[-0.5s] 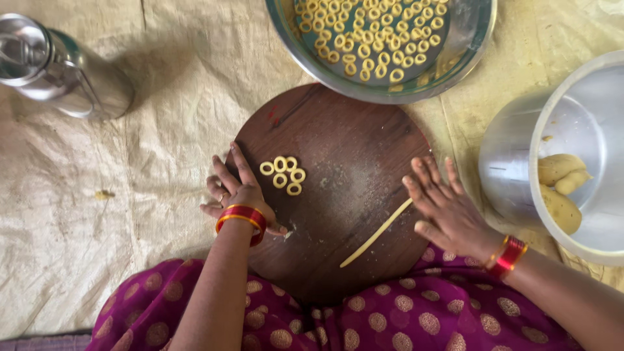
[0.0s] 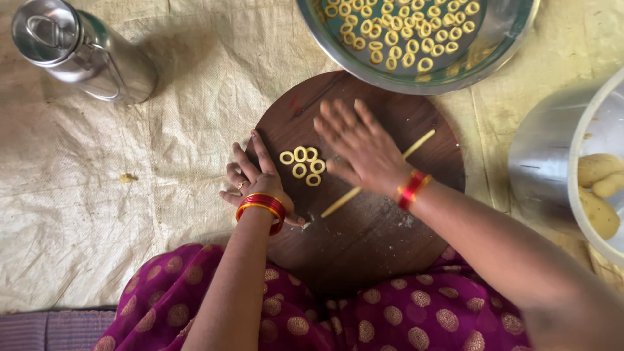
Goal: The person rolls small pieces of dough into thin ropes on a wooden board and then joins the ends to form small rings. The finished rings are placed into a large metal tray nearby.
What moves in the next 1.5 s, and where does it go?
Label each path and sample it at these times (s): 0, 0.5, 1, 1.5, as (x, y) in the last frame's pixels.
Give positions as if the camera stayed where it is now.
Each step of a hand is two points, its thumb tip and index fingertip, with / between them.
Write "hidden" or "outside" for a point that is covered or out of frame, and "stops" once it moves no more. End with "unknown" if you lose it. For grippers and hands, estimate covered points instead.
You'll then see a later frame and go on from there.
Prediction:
thin dough rope: (378, 174) (405, 210) (402, 220) (390, 206)
left hand: (310, 219)/(252, 133) (313, 213)/(252, 130) (313, 218)/(255, 132) (310, 205)/(251, 130)
right hand: (325, 170)/(318, 122) (345, 259)/(337, 211) (335, 270)/(327, 221) (320, 255)/(309, 208)

